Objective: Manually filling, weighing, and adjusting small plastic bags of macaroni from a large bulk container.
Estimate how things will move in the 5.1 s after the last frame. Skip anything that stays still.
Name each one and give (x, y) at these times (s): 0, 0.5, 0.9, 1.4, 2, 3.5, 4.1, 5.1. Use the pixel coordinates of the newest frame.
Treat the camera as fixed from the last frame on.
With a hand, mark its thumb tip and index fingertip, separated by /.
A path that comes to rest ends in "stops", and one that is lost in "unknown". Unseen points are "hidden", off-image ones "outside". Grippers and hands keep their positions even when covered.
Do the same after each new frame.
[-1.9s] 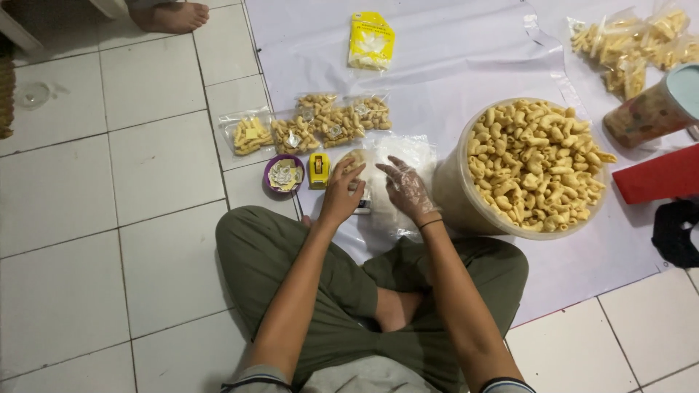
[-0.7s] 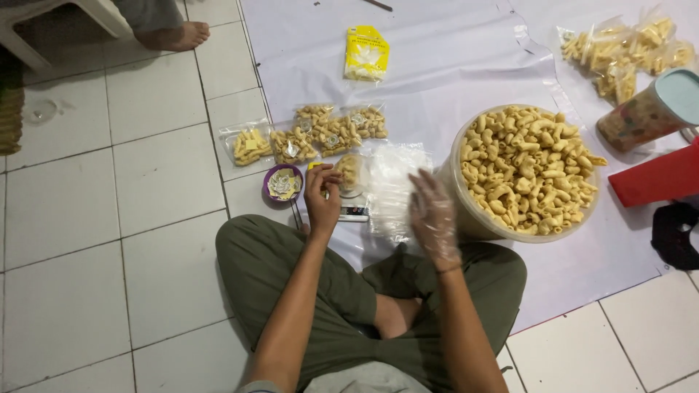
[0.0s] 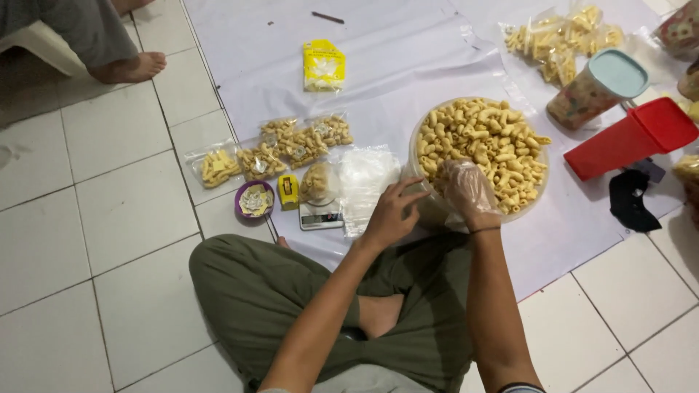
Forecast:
macaroni piece: hidden hidden (466, 145) (362, 185) (334, 179) (336, 180) hidden hidden
left hand: (415, 210)/(432, 194) (345, 198)/(353, 186) (271, 194)/(272, 183) (273, 203)/(274, 193) (278, 209)/(282, 200) (293, 208)/(297, 198) (282, 208)/(286, 198) (429, 196)/(445, 186)
right hand: (447, 185)/(441, 171) (467, 163)/(458, 161) (456, 158)/(459, 146) (370, 170)/(371, 166) (343, 170)/(346, 163) (338, 177)/(342, 166) (358, 169)/(358, 160) (490, 145)/(488, 124)

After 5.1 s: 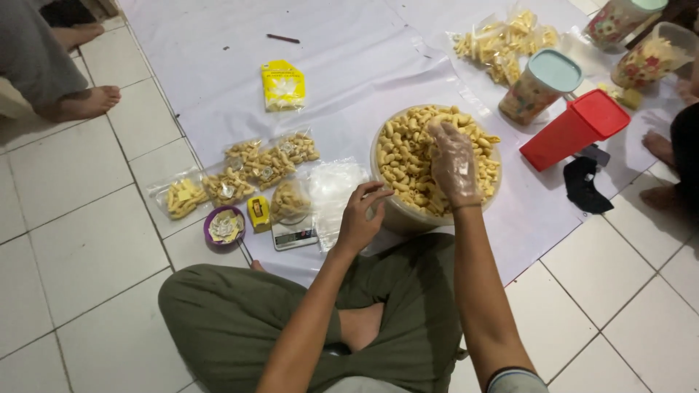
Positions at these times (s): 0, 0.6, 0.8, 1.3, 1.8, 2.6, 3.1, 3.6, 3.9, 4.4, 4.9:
small clear plastic bag of macaroni: (291, 199) (291, 199) (291, 199) (291, 199) (291, 199) (291, 199) (305, 208) (320, 200) (336, 211) (328, 217) (327, 215)
macaroni piece: hidden (388, 166) (336, 193) hidden hidden hidden hidden hidden hidden hidden hidden
left hand: (382, 204)/(395, 192) (292, 213)/(298, 201) (258, 227)/(263, 215) (256, 235)/(261, 223) (245, 228)/(250, 214) (292, 232)/(246, 196) (282, 216)/(266, 196) (292, 205)/(279, 190) (235, 198)/(227, 187) (230, 231)/(227, 218) (230, 228)/(231, 226)
right hand: (433, 148)/(428, 128) (371, 167)/(376, 164) (331, 193)/(334, 188) (313, 195)/(314, 184) (331, 194)/(335, 187) (299, 189)/(302, 191) (294, 191)/(298, 187) (336, 194)/(313, 191) (343, 197)/(325, 202) (328, 199)/(313, 204) (326, 199)/(311, 205)

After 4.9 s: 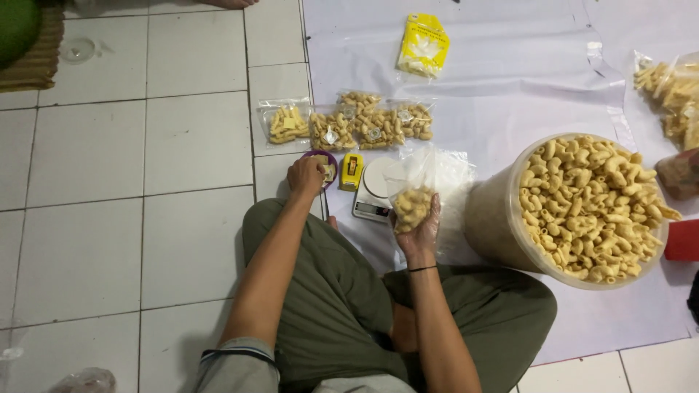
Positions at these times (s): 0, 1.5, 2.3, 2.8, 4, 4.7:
small clear plastic bag of macaroni: (412, 201) (409, 206) (414, 206) (426, 210) (434, 222) (439, 219)
small paper label: hidden hidden (334, 138) (393, 165) hidden hidden
left hand: (321, 176)/(323, 174) (315, 170)/(321, 169) (330, 155)/(341, 152) (387, 166)/(412, 140) (435, 228)/(429, 212) (440, 195)/(440, 196)
right hand: (437, 192)/(416, 190) (435, 194)/(415, 195) (440, 196)/(420, 196) (455, 199)/(441, 199) (472, 199)/(433, 197) (474, 208)/(436, 192)

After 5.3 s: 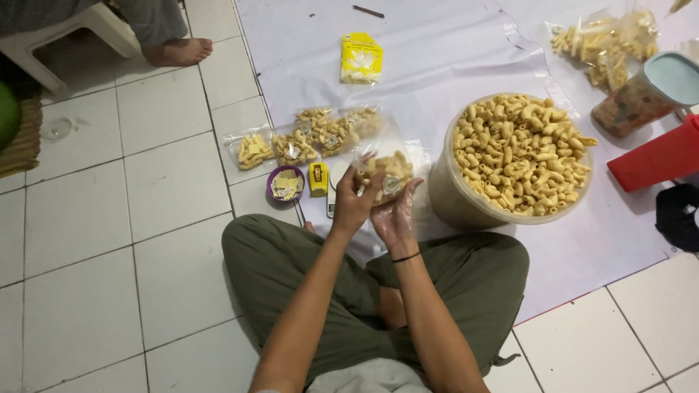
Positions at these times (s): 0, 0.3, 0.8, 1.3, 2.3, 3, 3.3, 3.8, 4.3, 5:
small clear plastic bag of macaroni: (384, 172) (384, 184) (388, 194) (395, 200) (378, 198) (375, 202) (377, 201) (379, 197) stops
small paper label: (391, 186) (383, 201) (382, 204) hidden hidden hidden hidden hidden hidden hidden
left hand: (382, 176)/(371, 151) (378, 187)/(378, 164) (371, 179)/(375, 176) (377, 182)/(375, 172) (353, 169)/(358, 166) (359, 177)/(362, 174) (364, 177)/(362, 168) (367, 166)/(364, 160) (368, 161)/(370, 161) (377, 171)/(374, 167)
right hand: (424, 176)/(389, 163) (418, 182)/(420, 150) (430, 168)/(408, 159) (427, 169)/(405, 165) (416, 177)/(399, 179) (406, 179)/(393, 179) (412, 176)/(394, 174) (405, 167)/(397, 162) (388, 168)/(402, 148) (376, 174)/(376, 164)

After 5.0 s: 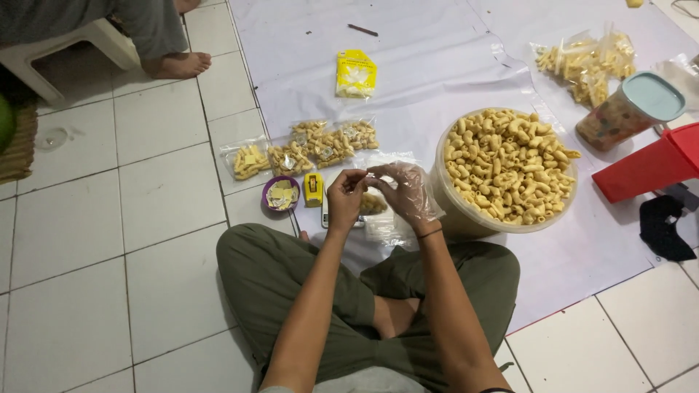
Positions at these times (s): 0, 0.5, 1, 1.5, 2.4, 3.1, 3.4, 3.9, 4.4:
small clear plastic bag of macaroni: (374, 200) (374, 198) (372, 212) (370, 209) (370, 214) (376, 208) (376, 210) (370, 210) (380, 211)
left hand: (371, 177)/(368, 173) (382, 189)/(376, 177) (362, 179)/(368, 177) (351, 178)/(358, 176) (353, 183)/(360, 181) (353, 181)/(358, 179) (363, 189)/(362, 178) (367, 186)/(368, 185) (358, 191)/(356, 185)
right hand: (370, 179)/(371, 169) (373, 173)/(372, 172) (397, 173)/(395, 161) (395, 182)/(391, 177) (405, 191)/(397, 181) (407, 183)/(399, 182) (400, 186)/(401, 180) (389, 182)/(389, 180) (399, 181)/(396, 186)

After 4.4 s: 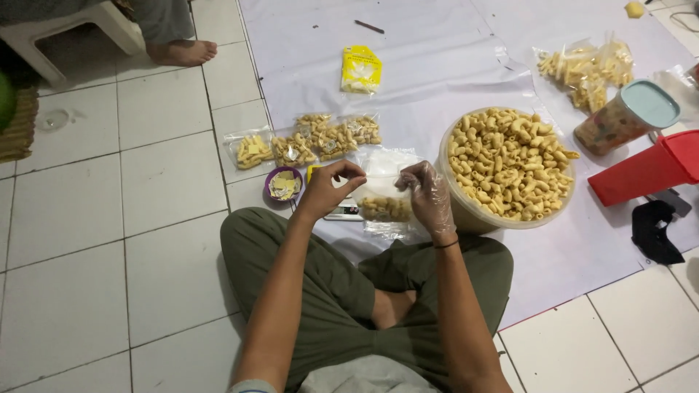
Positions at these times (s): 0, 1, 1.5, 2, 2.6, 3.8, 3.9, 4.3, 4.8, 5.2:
small clear plastic bag of macaroni: (384, 203) (385, 195) (381, 191) (375, 187) (372, 196) (381, 193) (380, 195) (382, 200) (380, 194) (386, 199)
left hand: (364, 182)/(363, 176) (356, 170)/(356, 166) (351, 171)/(355, 173) (356, 167)/(355, 158) (363, 173)/(361, 169) (373, 178)/(370, 172) (372, 182)/(371, 176) (373, 182)/(372, 177) (369, 181)/(375, 176) (378, 184)/(375, 173)
right hand: (405, 174)/(402, 179) (415, 167)/(412, 163) (417, 169)/(408, 168) (403, 172)/(402, 162) (399, 173)/(399, 171) (393, 174)/(392, 167) (392, 177)/(393, 175) (398, 182)/(399, 180) (406, 179)/(403, 176) (395, 181)/(401, 172)

